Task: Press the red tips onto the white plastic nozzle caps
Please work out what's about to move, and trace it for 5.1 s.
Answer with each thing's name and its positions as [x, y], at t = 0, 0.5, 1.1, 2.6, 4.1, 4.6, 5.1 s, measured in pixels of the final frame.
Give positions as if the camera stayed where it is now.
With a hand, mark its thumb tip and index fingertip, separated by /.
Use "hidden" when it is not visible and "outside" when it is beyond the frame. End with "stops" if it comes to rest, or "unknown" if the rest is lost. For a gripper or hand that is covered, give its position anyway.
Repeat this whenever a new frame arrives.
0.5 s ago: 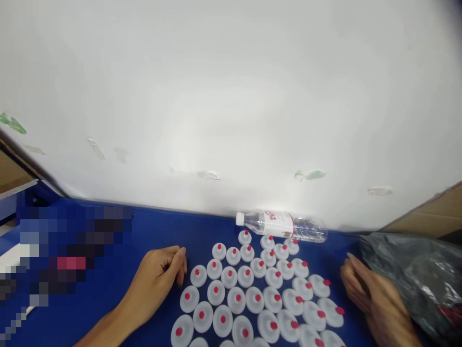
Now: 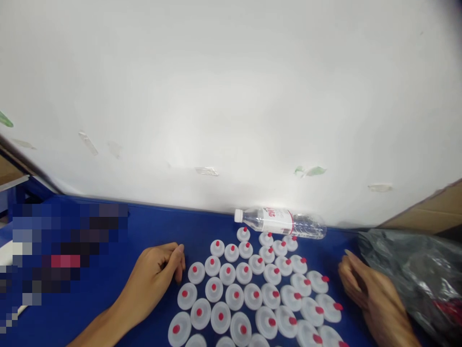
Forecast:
right hand: [345, 252]/[357, 291] [343, 251]/[353, 290] [342, 253]/[352, 291] [342, 252]/[350, 290] [341, 251]/[348, 290] stops

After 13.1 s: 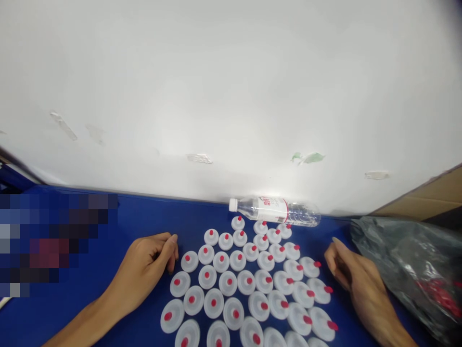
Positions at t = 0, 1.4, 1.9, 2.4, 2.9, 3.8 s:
cluster of white nozzle caps with red tips: [247, 282] [247, 282] [247, 282] [247, 282] [241, 272] [241, 267]
right hand: [333, 239]/[334, 274] [334, 238]/[334, 272] [334, 239]/[331, 271] [416, 335]/[375, 322] outside/[286, 334] [291, 346]/[289, 289]

